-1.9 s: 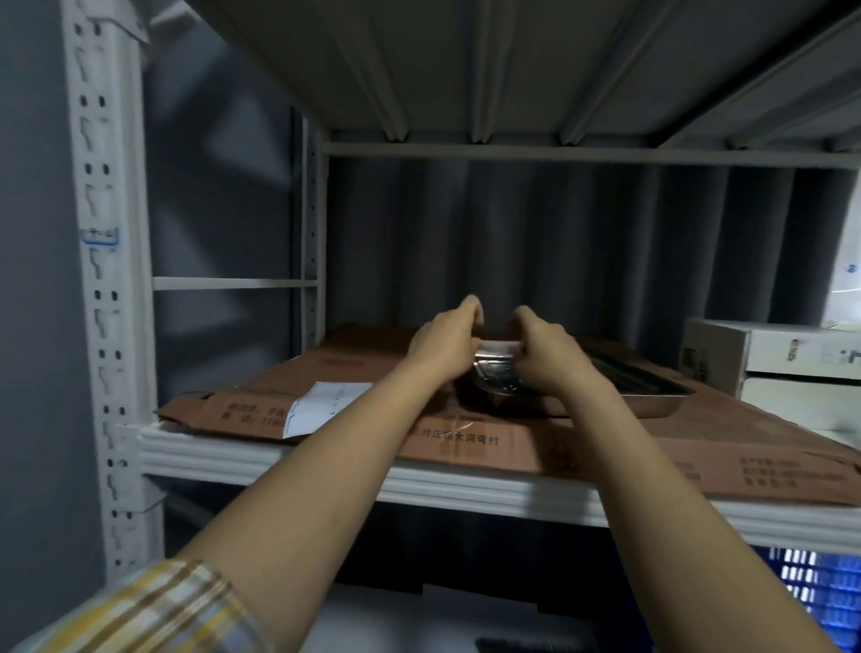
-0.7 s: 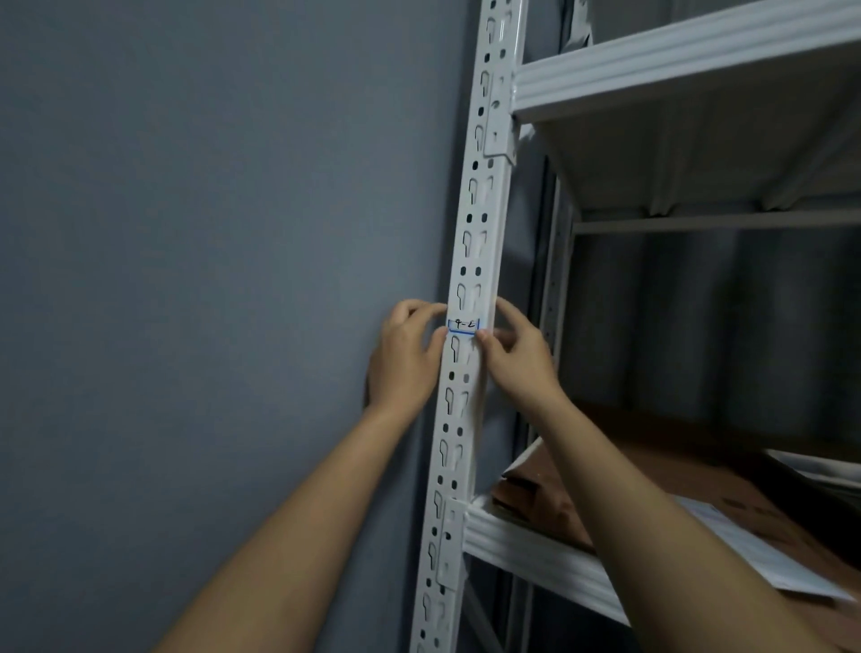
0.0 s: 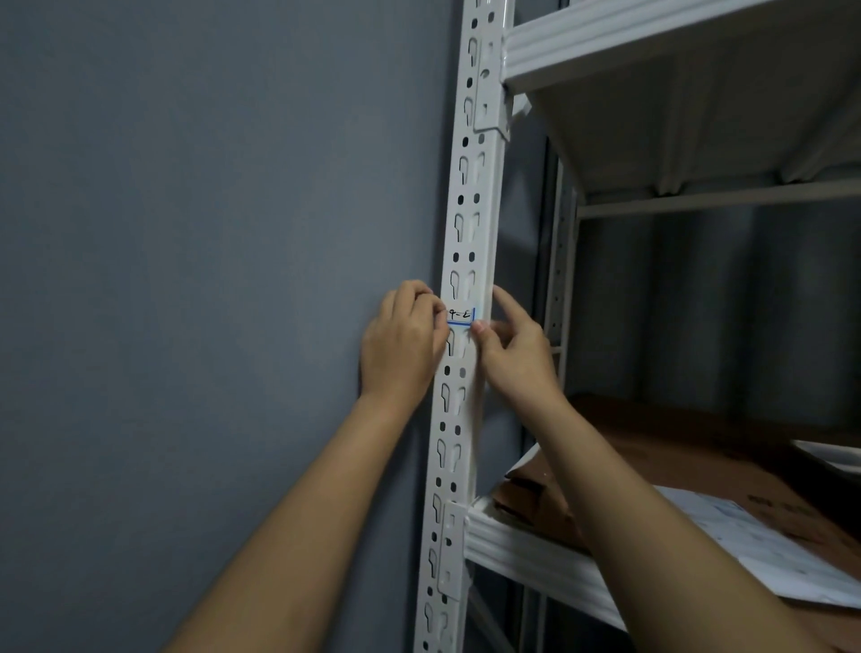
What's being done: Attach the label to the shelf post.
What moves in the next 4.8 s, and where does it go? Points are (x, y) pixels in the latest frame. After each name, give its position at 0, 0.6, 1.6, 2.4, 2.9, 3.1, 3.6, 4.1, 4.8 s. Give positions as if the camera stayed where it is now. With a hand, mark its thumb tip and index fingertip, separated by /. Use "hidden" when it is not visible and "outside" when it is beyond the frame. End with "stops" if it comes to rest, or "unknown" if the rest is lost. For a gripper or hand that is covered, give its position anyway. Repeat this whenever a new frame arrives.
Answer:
left hand: (440, 310)/(430, 317) (442, 313)/(434, 316) (444, 310)/(440, 315) (440, 307)/(435, 317) (426, 312)/(429, 307) (439, 316)/(441, 310) (438, 310)/(436, 321) (436, 304)/(432, 315) (422, 307)/(428, 311)

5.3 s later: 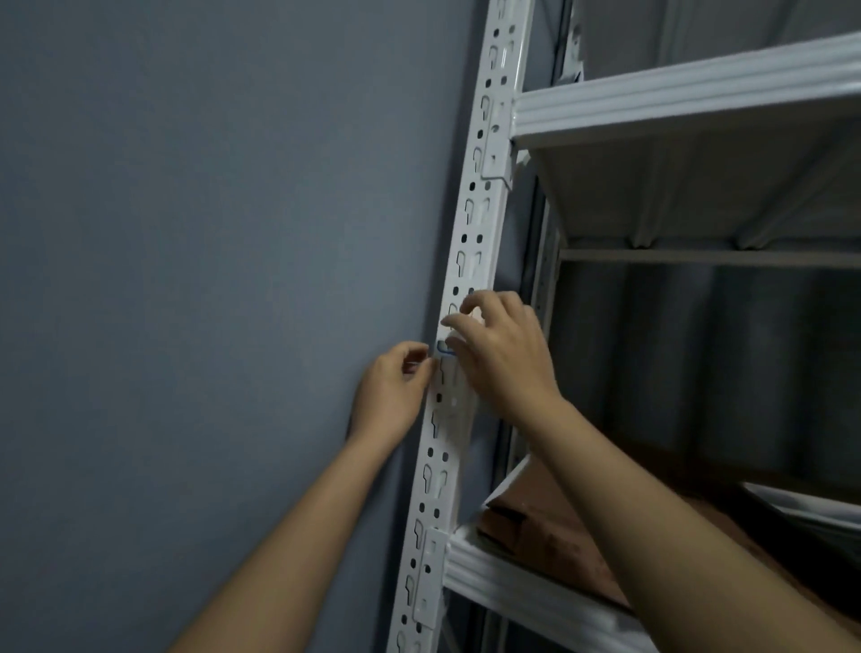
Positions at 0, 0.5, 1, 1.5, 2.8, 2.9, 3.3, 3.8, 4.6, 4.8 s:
left hand: (430, 356)/(429, 346) (432, 348)/(434, 352) (432, 347)/(436, 346) (430, 359)/(436, 350) (432, 358)/(438, 351) (437, 357)/(439, 351) (440, 343)/(437, 346) (438, 338)/(434, 345) (436, 318)/(442, 324) (443, 319)/(453, 325)
right hand: (456, 341)/(456, 318) (445, 344)/(442, 338) (427, 342)/(407, 331) (438, 340)/(420, 328) (451, 335)/(441, 326) (465, 335)/(456, 305) (469, 330)/(490, 281) (469, 328)/(486, 285) (471, 331)/(484, 293) (468, 333)/(463, 325)

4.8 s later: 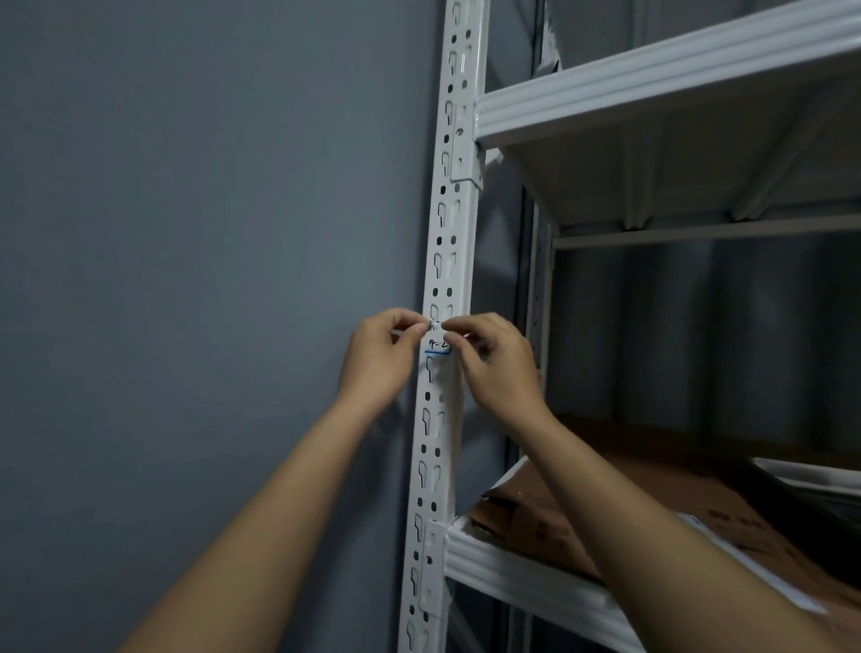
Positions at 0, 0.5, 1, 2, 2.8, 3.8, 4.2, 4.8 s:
left hand: (423, 320)/(431, 326) (405, 342)/(416, 345) (398, 341)/(408, 342) (422, 347)/(419, 352) (426, 345)/(417, 348) (436, 354)/(418, 341) (435, 346)/(426, 347) (428, 357)/(426, 355)
right hand: (447, 333)/(442, 325) (474, 329)/(469, 329) (470, 319)/(461, 319) (446, 342)/(441, 326) (445, 342)/(439, 327) (453, 334)/(447, 318) (428, 336)/(414, 324) (417, 334)/(401, 328)

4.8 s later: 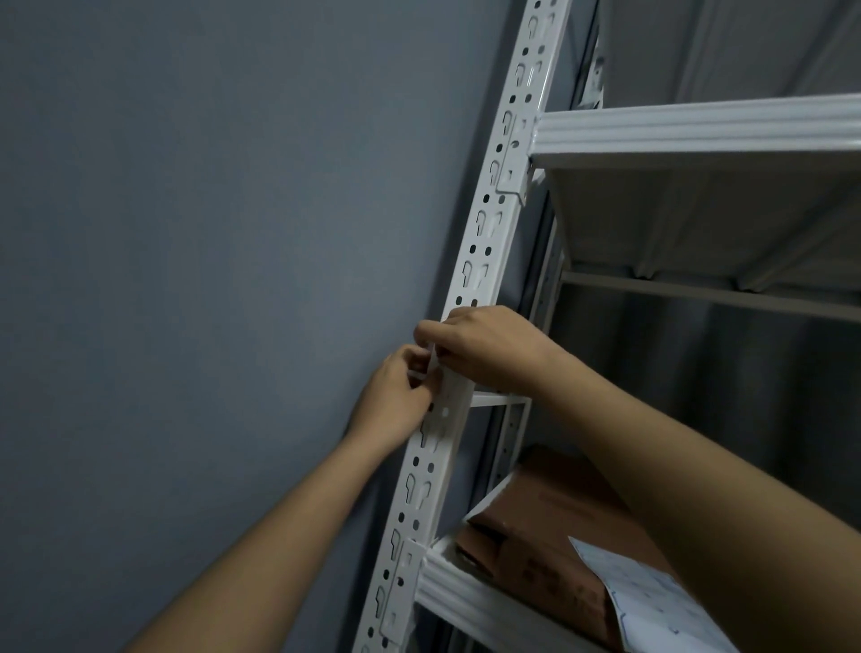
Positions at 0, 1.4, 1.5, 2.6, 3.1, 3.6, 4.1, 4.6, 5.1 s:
left hand: (438, 366)/(436, 364) (431, 353)/(433, 344) (435, 350)/(438, 341) (445, 343)/(437, 347) (442, 356)/(438, 358) (436, 322)/(438, 329) (446, 338)/(457, 336) (449, 339)/(456, 338) (427, 341)/(446, 347)
right hand: (434, 341)/(418, 331) (466, 342)/(423, 294) (471, 342)/(429, 291) (477, 332)/(467, 300) (477, 349)/(465, 316) (480, 339)/(474, 322) (473, 343)/(467, 341) (460, 344)/(449, 345) (435, 355)/(436, 338)

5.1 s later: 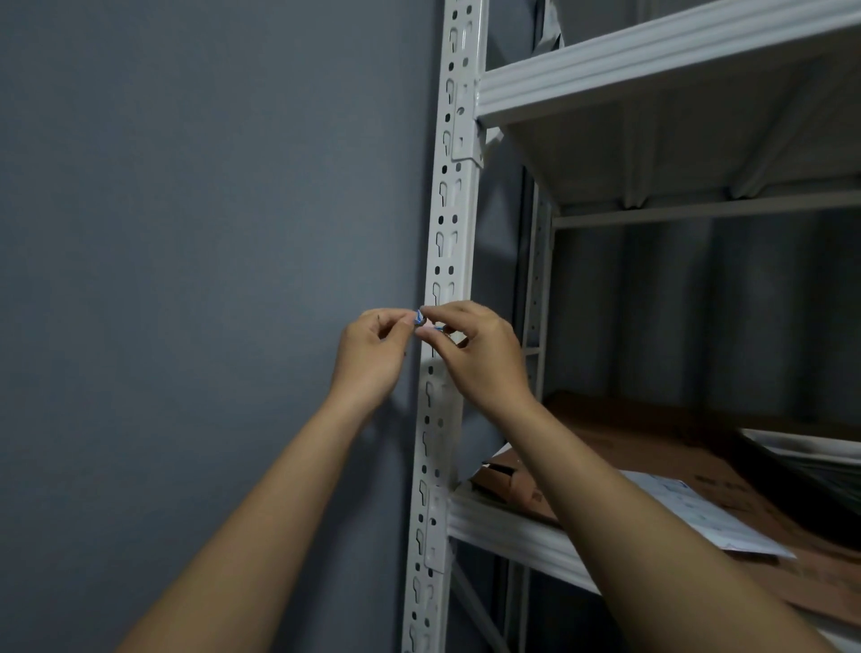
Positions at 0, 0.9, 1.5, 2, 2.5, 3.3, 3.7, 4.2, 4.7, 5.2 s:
small white label with blue border: (424, 322) (443, 323) (450, 324) hidden hidden hidden hidden hidden (448, 324) (450, 323)
left hand: (409, 312)/(424, 315) (420, 326)/(417, 324) (448, 319)/(449, 317) (443, 323)/(450, 318) (442, 325)/(450, 322) (442, 320)/(444, 324) (446, 321)/(444, 319) (447, 316)/(440, 323) (434, 307)/(431, 310) (444, 307)/(460, 310)
right hand: (419, 324)/(418, 308) (473, 321)/(468, 316) (468, 318)/(467, 318) (470, 323)/(467, 325) (472, 325)/(468, 326) (474, 326)/(468, 327) (475, 327)/(470, 328) (475, 326)/(469, 327) (475, 328)/(472, 331) (461, 316)/(463, 304)

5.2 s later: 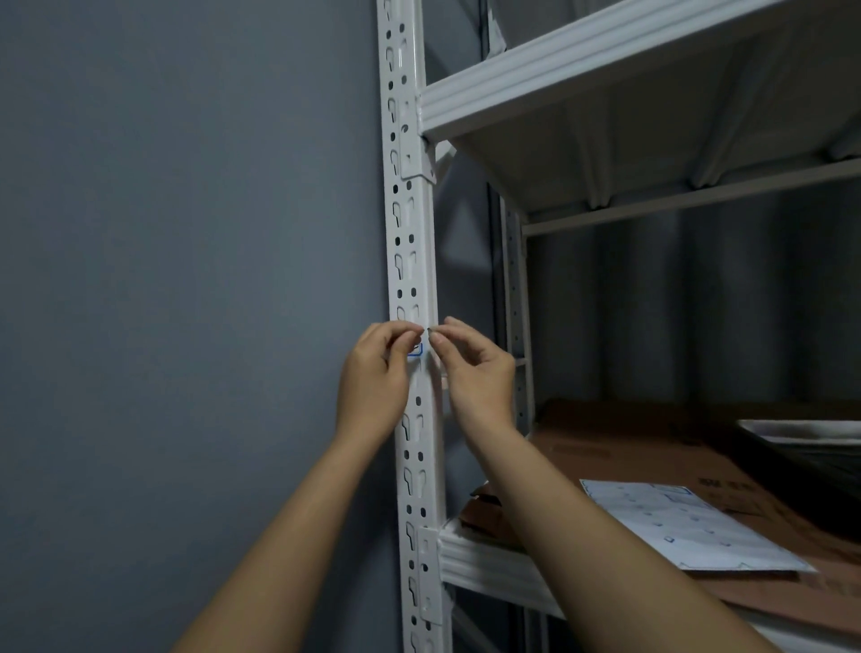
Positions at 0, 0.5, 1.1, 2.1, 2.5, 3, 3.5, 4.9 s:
left hand: (408, 332)/(425, 333) (417, 334)/(438, 325) (393, 354)/(394, 348) (402, 345)/(403, 354) (404, 346)/(404, 352) (380, 358)/(384, 360) (402, 348)/(401, 346) (384, 347)/(392, 347)
right hand: (428, 339)/(428, 327) (436, 329)/(428, 323) (422, 342)/(417, 339) (415, 349)/(408, 354) (415, 350)/(408, 354) (415, 349)/(407, 353) (417, 350)/(407, 349) (417, 350)/(407, 341)

